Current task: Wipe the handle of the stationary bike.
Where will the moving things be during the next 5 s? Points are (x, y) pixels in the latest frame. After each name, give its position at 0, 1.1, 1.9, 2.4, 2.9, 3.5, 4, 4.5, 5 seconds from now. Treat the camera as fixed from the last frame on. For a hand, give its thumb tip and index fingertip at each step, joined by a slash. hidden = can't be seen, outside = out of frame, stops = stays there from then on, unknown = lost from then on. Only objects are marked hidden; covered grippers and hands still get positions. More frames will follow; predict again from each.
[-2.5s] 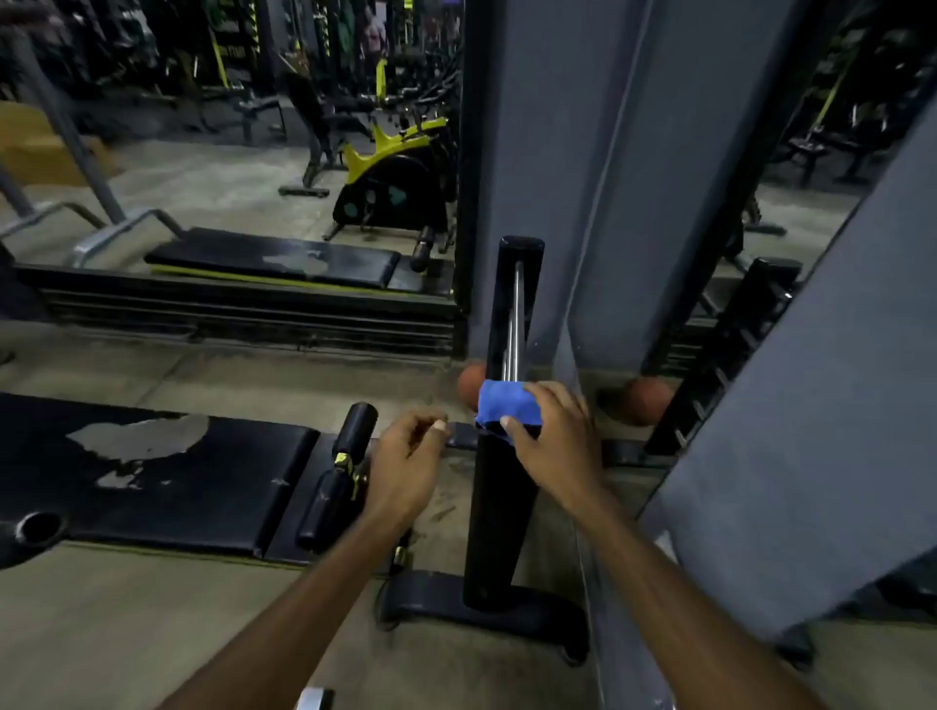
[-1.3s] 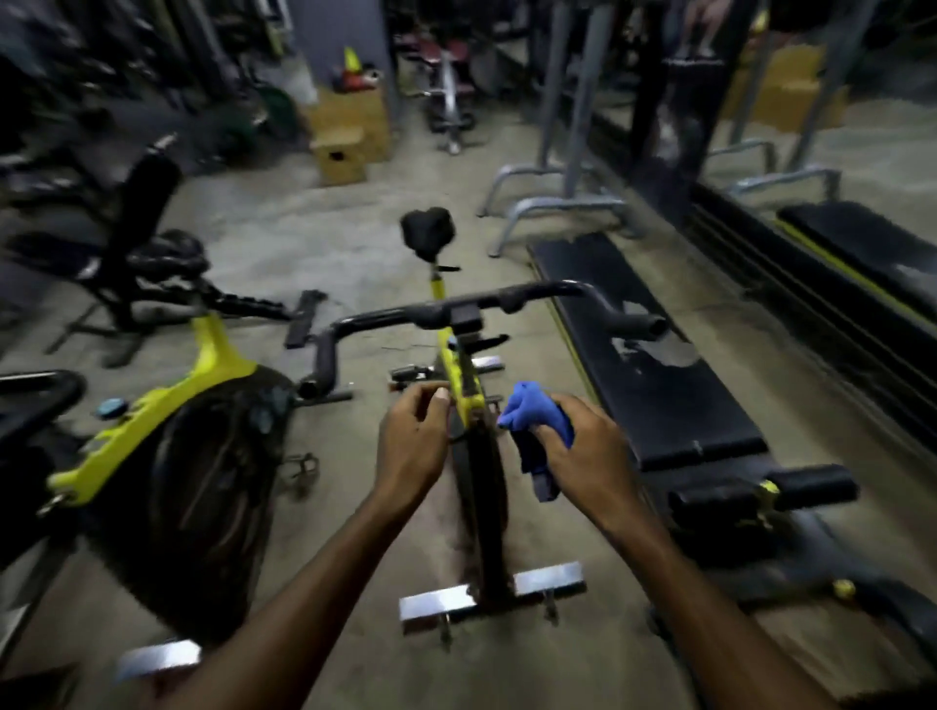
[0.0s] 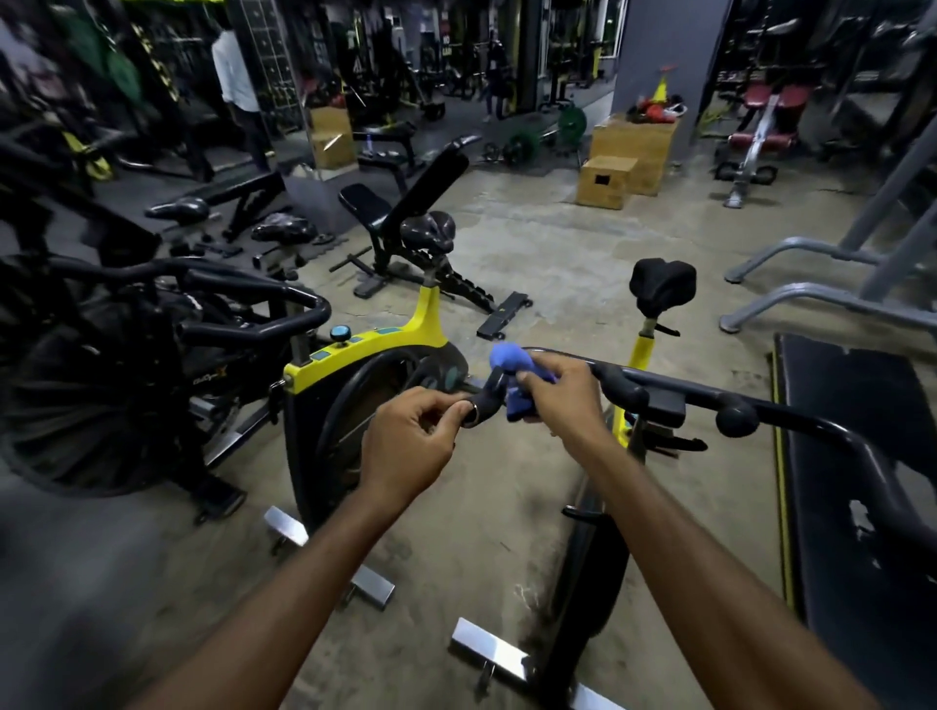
blue towel: (514, 369) (506, 393) (512, 402) (478, 384) (490, 367) (512, 355) (525, 340) (560, 359) (565, 363)
left hand: (465, 401)/(463, 403) (468, 421)/(468, 396) (455, 450)/(469, 401) (448, 459)/(469, 405) (454, 414)/(469, 392) (462, 394)/(482, 386) (477, 386)/(492, 367) (493, 376)/(505, 353) (498, 375)/(508, 349)
right hand: (523, 380)/(513, 361) (511, 409)/(510, 386) (519, 400)/(527, 384) (494, 381)/(472, 376) (510, 374)/(488, 362) (530, 378)/(519, 350) (527, 360)/(532, 338) (559, 385)/(566, 354) (555, 381)/(579, 360)

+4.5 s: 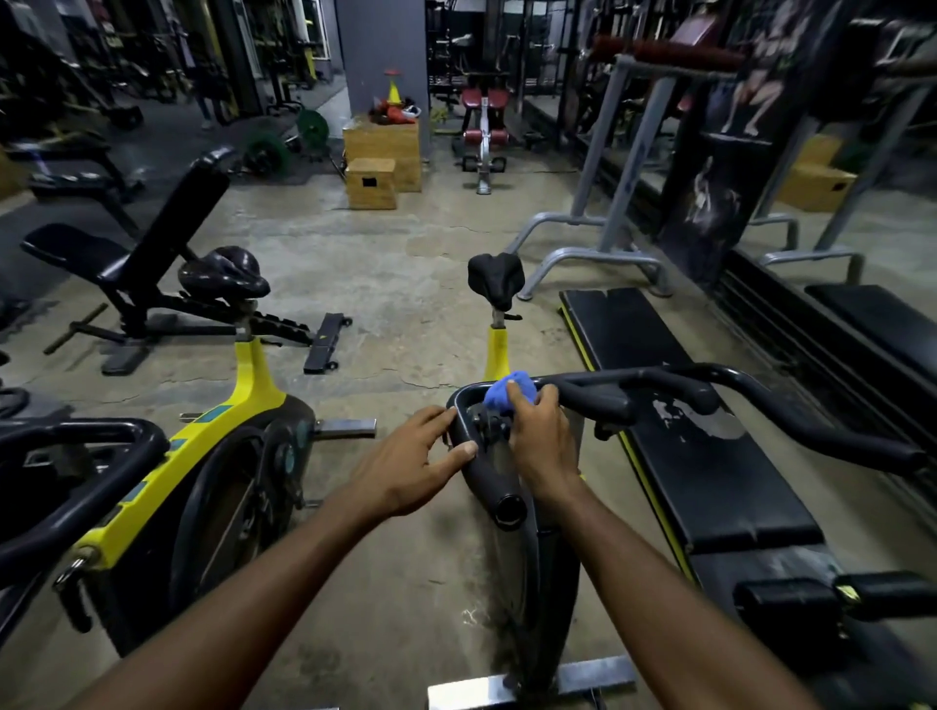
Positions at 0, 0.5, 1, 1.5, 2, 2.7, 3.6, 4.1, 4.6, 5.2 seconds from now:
blue towel: (508, 391) (512, 392) (489, 426) (492, 437) (500, 458) (526, 507) (512, 520) (503, 474) (484, 477) (504, 470)
left hand: (473, 443)/(455, 407) (467, 436)/(453, 400) (464, 444)/(462, 417) (469, 472)/(476, 461) (485, 492)/(490, 467) (507, 510)/(504, 493) (455, 585)/(438, 544) (545, 545)/(532, 520) (537, 584)/(530, 543) (522, 505)/(511, 482)
right hand: (520, 418)/(511, 383) (512, 415)/(523, 384) (493, 445)/(484, 419) (494, 432)/(479, 428) (490, 451)/(485, 434) (531, 507)/(518, 479) (570, 537)/(521, 547) (529, 465)/(489, 462) (482, 449)/(457, 497) (495, 468)/(502, 457)

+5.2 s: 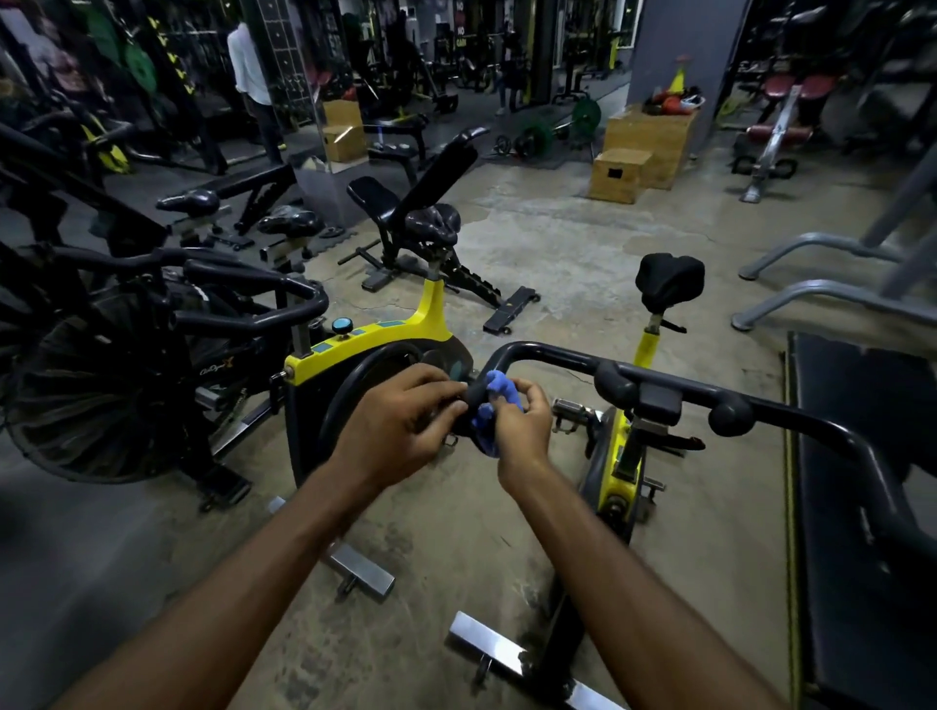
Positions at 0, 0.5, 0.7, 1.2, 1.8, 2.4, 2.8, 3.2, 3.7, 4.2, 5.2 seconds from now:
blue towel: (496, 401) (519, 357) (543, 341) (573, 353) hidden hidden (569, 340) (583, 348) (608, 336) (622, 388) (580, 430)
left hand: (457, 403)/(461, 386) (476, 366)/(485, 366) (490, 361)/(498, 361) (510, 355)/(520, 356) (512, 352)/(518, 355) (524, 358)/(541, 358) (536, 368)/(568, 359) (542, 374)/(578, 360) (545, 378)/(577, 358) (543, 381)/(581, 355) (532, 362)/(556, 358)
right hand: (491, 397)/(498, 389) (522, 369)/(523, 345) (537, 367)/(536, 335) (558, 391)/(582, 353) (582, 342)/(584, 339) (569, 366)/(571, 360) (563, 370)/(566, 358) (568, 382)/(571, 374) (609, 341)/(606, 332) (634, 386)/(623, 387) (587, 418)/(572, 392)

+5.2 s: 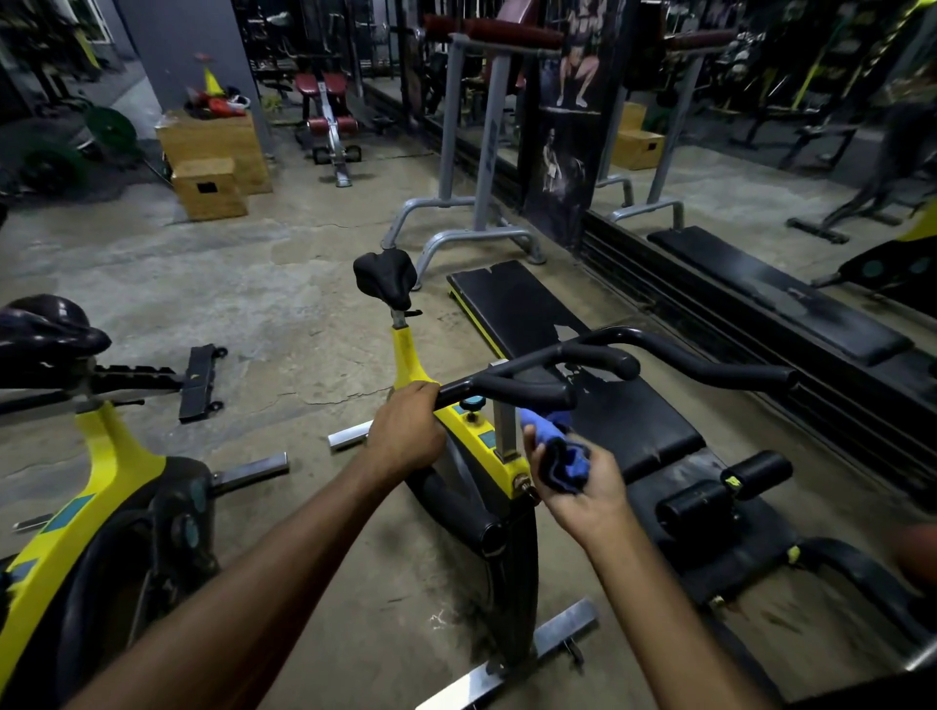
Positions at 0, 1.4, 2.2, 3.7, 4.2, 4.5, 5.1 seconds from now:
blue towel: (555, 449) (494, 390) (503, 361) (568, 390) (550, 372) (566, 385) (571, 410)
left hand: (426, 422)/(439, 401) (429, 421)/(440, 395) (464, 419)/(457, 397) (494, 373)/(494, 383) (509, 365)/(498, 383) stops
right hand: (550, 435)/(518, 423) (503, 390)/(496, 391) (524, 367)/(512, 374) (583, 408)/(564, 404) (568, 391)/(543, 379) (574, 382)/(562, 366) (575, 402)/(565, 398)

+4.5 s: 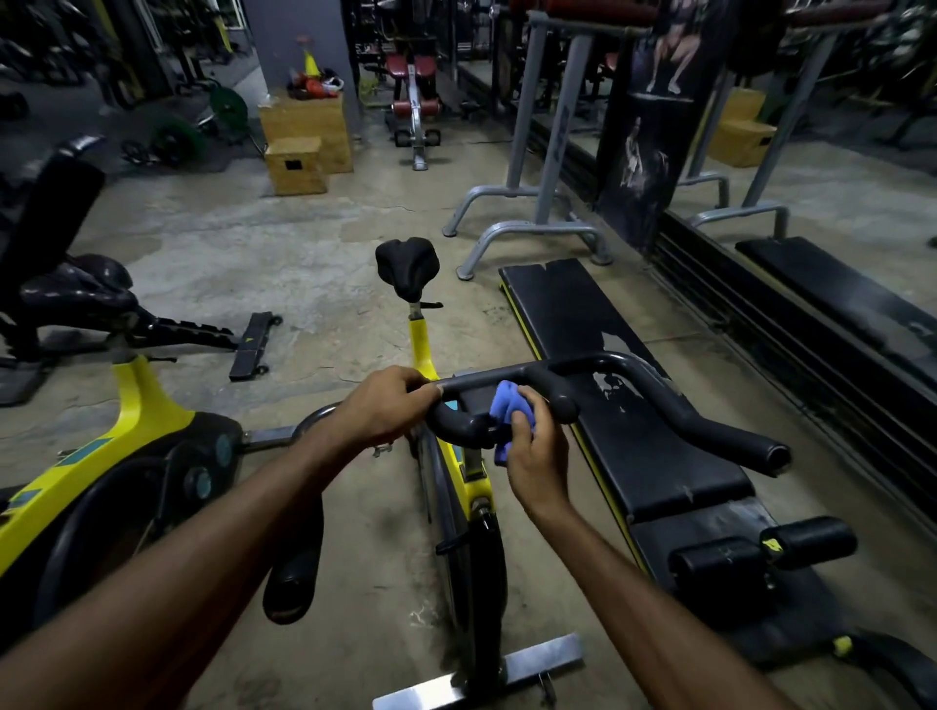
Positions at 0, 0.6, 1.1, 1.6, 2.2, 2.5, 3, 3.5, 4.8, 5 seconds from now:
blue towel: (509, 414) (516, 443) (492, 445) (517, 443) (473, 381) (471, 347) (475, 372) (514, 377) (580, 378) (597, 375)
left hand: (437, 384)/(435, 400) (435, 387)/(429, 406) (430, 385)/(428, 407) (434, 386)/(424, 413) (407, 393)/(415, 404) (434, 384)/(418, 406) (430, 385)/(431, 400) (456, 386)/(462, 391) (482, 393)/(493, 394) (483, 397)/(495, 396)
right hand: (520, 412)/(510, 391) (524, 434)/(511, 429) (496, 467)/(487, 453) (520, 438)/(512, 432) (486, 398)/(484, 366) (481, 356)/(468, 333) (486, 385)/(489, 383) (523, 382)/(517, 384) (590, 376)/(575, 373) (599, 366)/(581, 363)

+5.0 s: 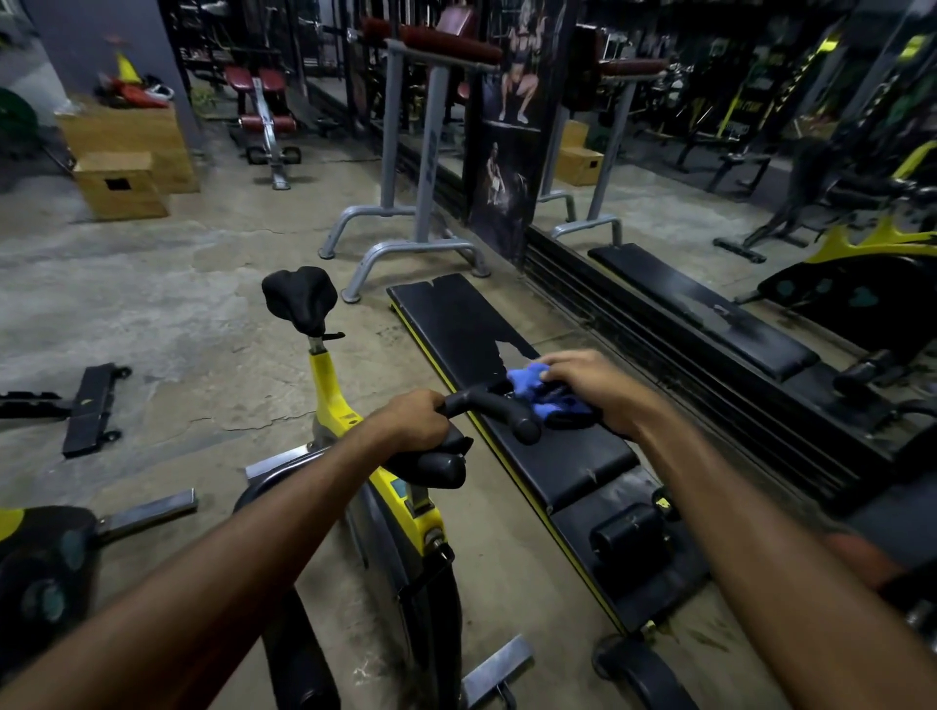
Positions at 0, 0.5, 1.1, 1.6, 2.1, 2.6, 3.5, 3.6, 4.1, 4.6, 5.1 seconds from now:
blue towel: (545, 392) (546, 410) (548, 435) (536, 466) (534, 465) (556, 459) (557, 366) (517, 367) (497, 361) (479, 361) (521, 395)
left hand: (444, 432)/(450, 427) (435, 426)/(449, 429) (442, 440)/(491, 419) (448, 440)/(451, 431) (450, 439)/(455, 428) (496, 402)/(494, 407) (468, 425)/(471, 409) (460, 422)/(463, 414) (453, 404)/(453, 412) (462, 394)/(456, 397) (476, 390)/(469, 398)
right hand: (545, 385)/(528, 383) (488, 440)/(484, 438) (554, 411)/(543, 411) (537, 447)/(522, 440) (527, 441)/(505, 428) (566, 434)/(555, 425) (575, 384)/(559, 345) (536, 385)/(515, 361) (505, 362)/(499, 367) (498, 367)/(476, 367) (529, 419)/(515, 395)

